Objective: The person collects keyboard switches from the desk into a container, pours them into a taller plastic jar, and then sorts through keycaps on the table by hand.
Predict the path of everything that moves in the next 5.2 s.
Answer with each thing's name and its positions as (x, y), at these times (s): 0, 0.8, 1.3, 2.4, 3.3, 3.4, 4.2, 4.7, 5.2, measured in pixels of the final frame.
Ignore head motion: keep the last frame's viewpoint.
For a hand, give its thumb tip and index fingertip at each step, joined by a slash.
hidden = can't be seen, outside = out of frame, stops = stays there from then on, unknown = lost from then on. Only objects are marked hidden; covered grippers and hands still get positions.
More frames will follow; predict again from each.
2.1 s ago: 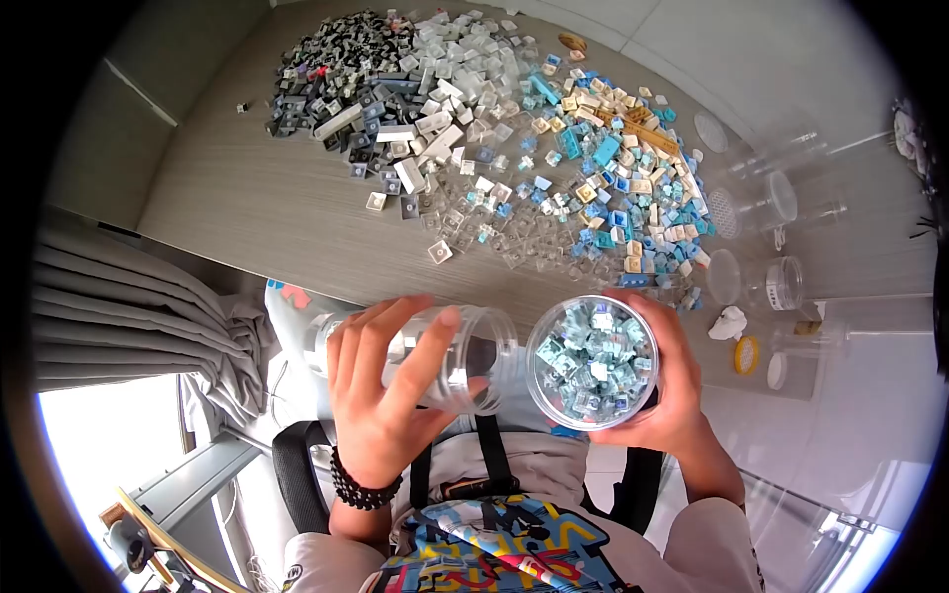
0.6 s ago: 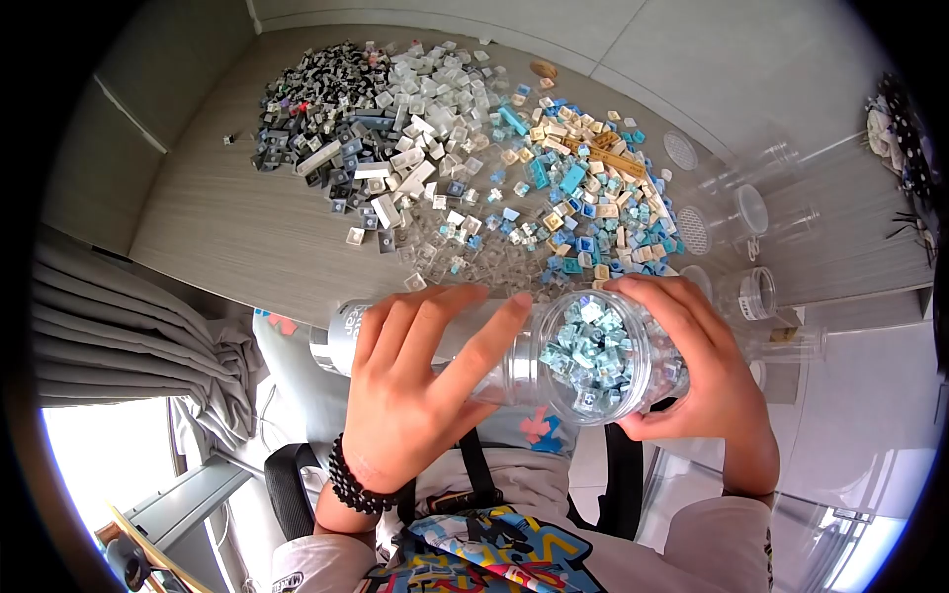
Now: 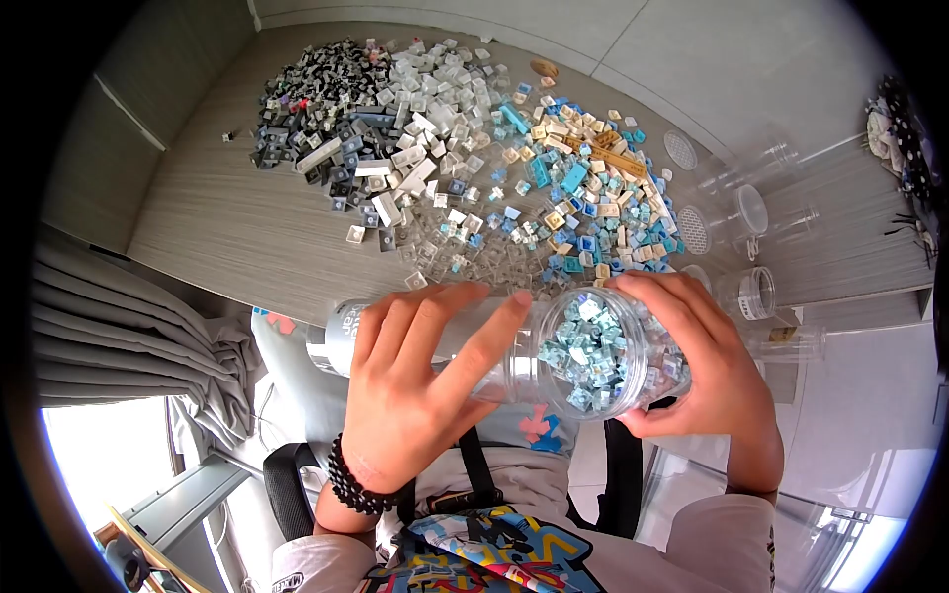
tall clear plastic jar: (442, 350) (439, 349) (442, 350) (447, 358) (456, 356) (455, 355) (459, 357) (459, 360) (463, 351)
short wide clear plastic container: (612, 353) (614, 351) (619, 350) hidden (637, 360) (639, 360) (643, 361) (646, 367) (648, 354)
left hand: (496, 386)/(513, 300) (495, 387)/(515, 300) (499, 384)/(516, 298) (501, 401)/(525, 301) (518, 393)/(533, 301) (519, 394)/(533, 300) (516, 393)/(529, 298) (519, 396)/(531, 300) (518, 386)/(531, 291)

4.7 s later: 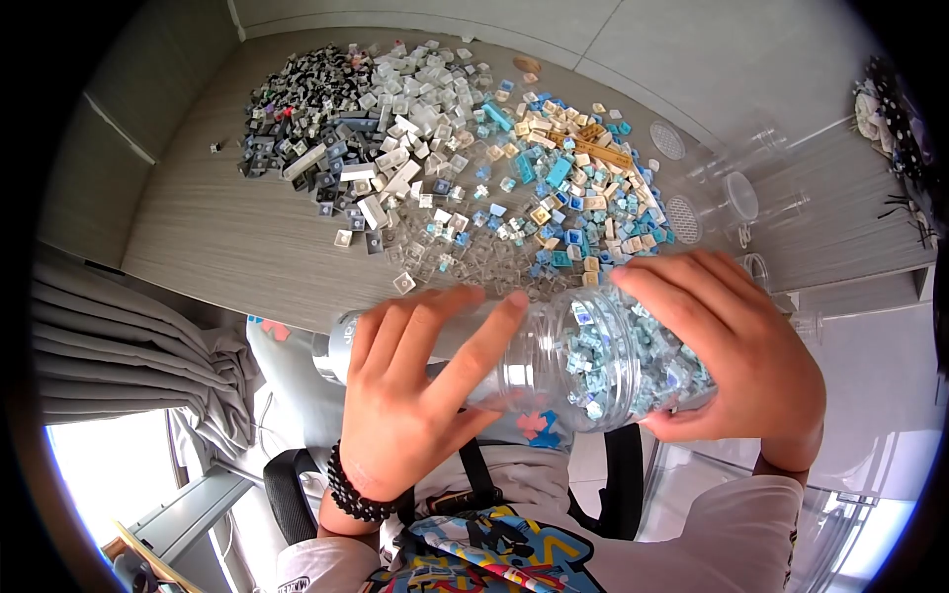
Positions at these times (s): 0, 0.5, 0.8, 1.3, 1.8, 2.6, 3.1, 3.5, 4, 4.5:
short wide clear plastic container: (633, 357) (635, 344) (636, 348) (636, 348) (640, 354) (644, 347) (647, 350) (650, 358) stops
left hand: (508, 392)/(512, 295) (506, 381)/(512, 286) (508, 385)/(517, 287) (504, 388)/(514, 287) (507, 389)/(516, 289) (513, 392)/(518, 290) (512, 395)/(519, 289) (516, 400)/(523, 294) (512, 417)/(536, 301) (512, 409)/(521, 299)
right hand: (664, 392)/(623, 276) (669, 384)/(628, 265) (668, 388)/(630, 267) (665, 396)/(626, 270) (669, 391)/(627, 269) (670, 401)/(635, 272) (674, 398)/(639, 271) (678, 407)/(641, 276) (677, 414)/(640, 275) (675, 417)/(641, 280)

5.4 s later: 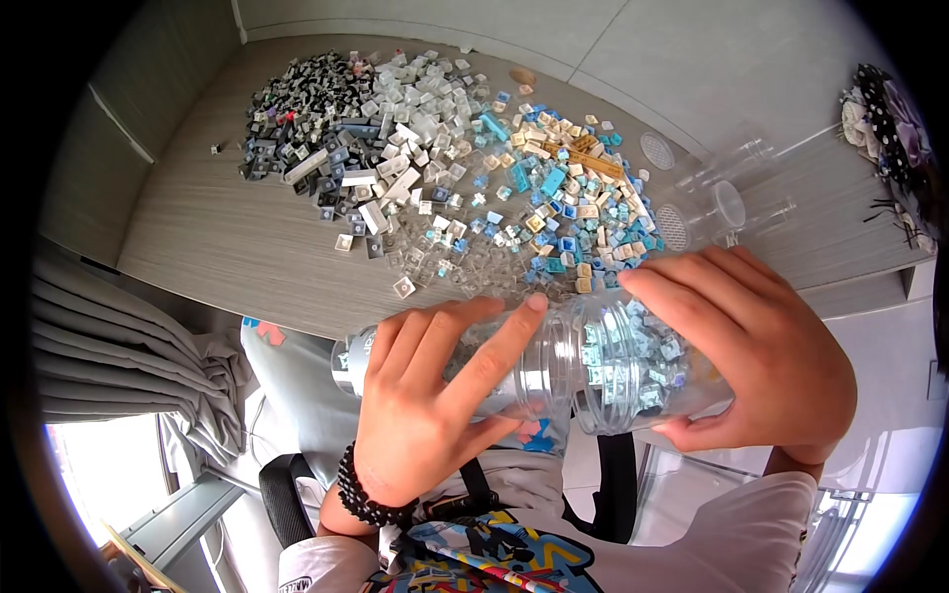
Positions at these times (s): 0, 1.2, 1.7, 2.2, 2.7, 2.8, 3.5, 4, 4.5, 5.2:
tall clear plastic jar: (466, 360) (474, 371) (475, 369) (480, 373) (480, 374) (480, 373) (485, 381) (487, 383) (482, 378) (478, 378)
short wide clear plastic container: (651, 360) (653, 392) (667, 383) (674, 390) (674, 390) (671, 391) (678, 426) (681, 429) (671, 413) (651, 393)
left hand: (514, 409)/(530, 299) (522, 418)/(537, 309) (528, 421)/(546, 308) (528, 420)/(538, 311) (532, 422)/(535, 312) (529, 420)/(551, 316) (526, 430)/(548, 322) (529, 433)/(544, 316) (521, 427)/(535, 310) (518, 430)/(514, 306)
right hand: (678, 408)/(636, 281) (686, 422)/(640, 290) (688, 421)/(644, 289) (688, 424)/(650, 294) (693, 430)/(647, 296) (689, 427)/(644, 292) (697, 432)/(654, 303) (699, 431)/(643, 307) (702, 419)/(637, 293) (701, 410)/(628, 282)

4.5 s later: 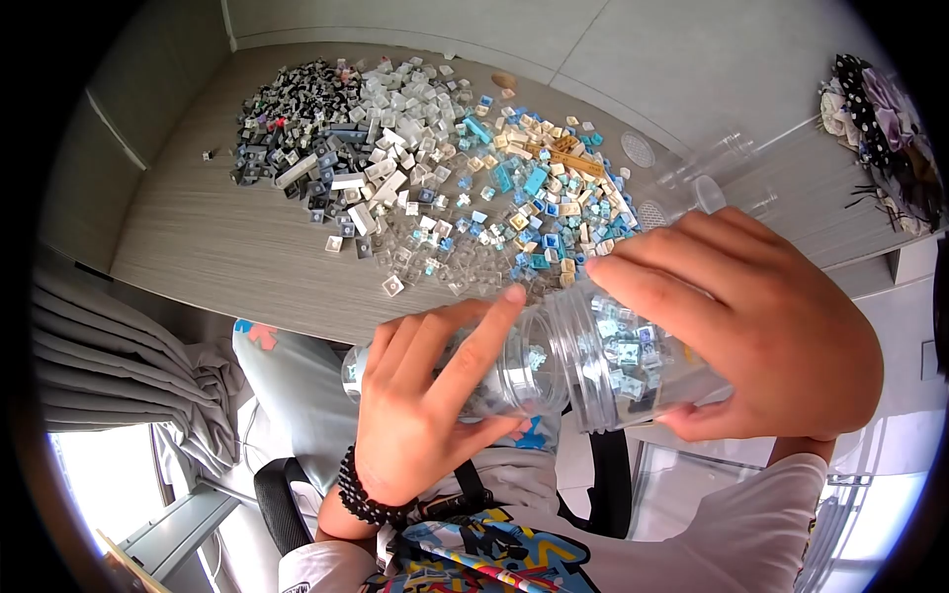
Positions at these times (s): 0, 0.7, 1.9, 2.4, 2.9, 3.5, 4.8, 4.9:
tall clear plastic jar: (470, 363) (466, 364) (498, 361) (322, 303) (315, 303) (287, 304) (333, 354) (332, 352)
short wide clear plastic container: (641, 353) (635, 341) (704, 279) (785, 344) (753, 350) (746, 334) stops
left hand: (510, 414)/(518, 294) (507, 416)/(498, 292) (517, 417)/(468, 295) (334, 284)/(227, 225) (348, 294)/(206, 270) (377, 307)/(290, 268) (434, 343)/(342, 278) unknown
right hand: (687, 395)/(613, 271) (686, 386)/(604, 261) (723, 363)/(694, 166) (786, 350)/(807, 358) (749, 356)/(772, 365) (560, 347)/(574, 330) (519, 233)/(523, 225) (515, 232)/(520, 221)

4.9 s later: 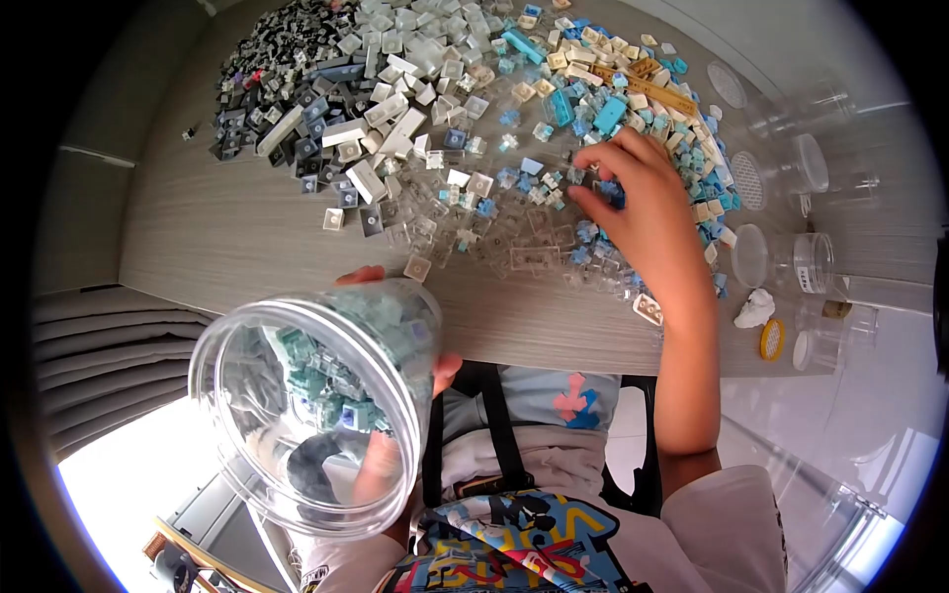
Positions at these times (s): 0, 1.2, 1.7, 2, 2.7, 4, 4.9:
tall clear plastic jar: (332, 382) (318, 360) (314, 351) (311, 348) (313, 360) (379, 307) (359, 325)
wide cream keycap: (648, 308) (648, 308) (600, 276) (566, 231) (578, 213) stops
right hand: (582, 190)/(590, 176) (647, 364)/(659, 364) (607, 318)/(618, 299) (576, 279)/(592, 265) (635, 251)/(653, 226) (812, 188)/(842, 153) (679, 252)/(695, 243)

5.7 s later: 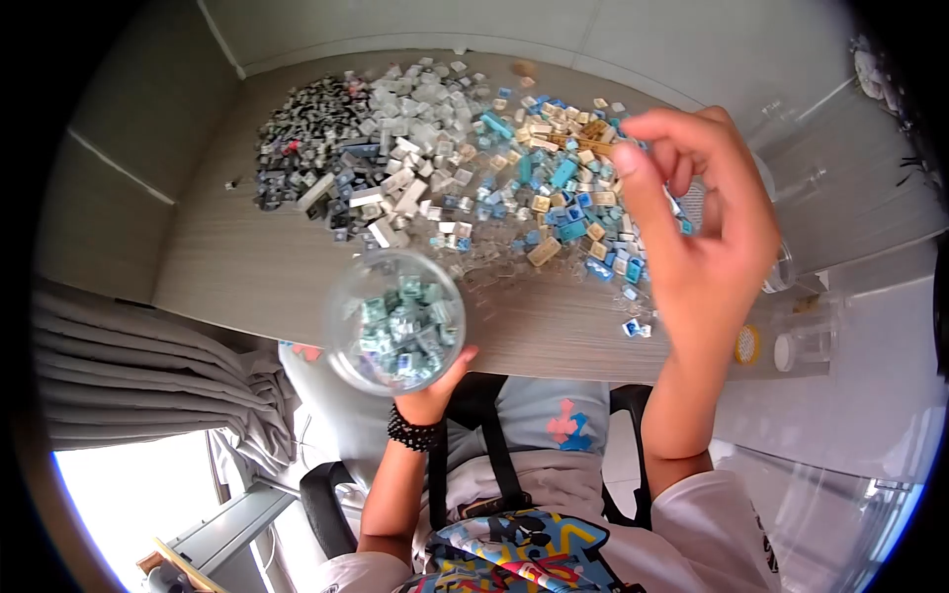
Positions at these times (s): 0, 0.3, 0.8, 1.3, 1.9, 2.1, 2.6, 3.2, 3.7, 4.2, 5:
tall clear plastic jar: (397, 322) (392, 328) (406, 329) (404, 333) (375, 339) (395, 331) (390, 302) (423, 286) stops
light blue keyboard switch: hidden hidden (614, 227) (619, 218) (395, 314) hidden hidden hidden hidden hidden hidden
left hand: (470, 350)/(426, 319) (465, 352)/(434, 320) (466, 356)/(368, 302) (465, 360)/(369, 307) (467, 364)/(444, 342) (472, 350)/(442, 321) (429, 339)/(392, 319) (674, 236)/(679, 218) (668, 225)/(668, 206) (474, 318)/(419, 322) (663, 235)/(665, 227)
right hand: (602, 167)/(621, 136) (622, 225)/(629, 215) (614, 237)/(624, 226) (636, 211)/(614, 210) (420, 334)/(406, 232) (621, 144)/(620, 121) (718, 168)/(718, 176) (721, 175)/(717, 182) (783, 246)/(772, 245) (485, 458)/(478, 450) (447, 422)/(445, 428)

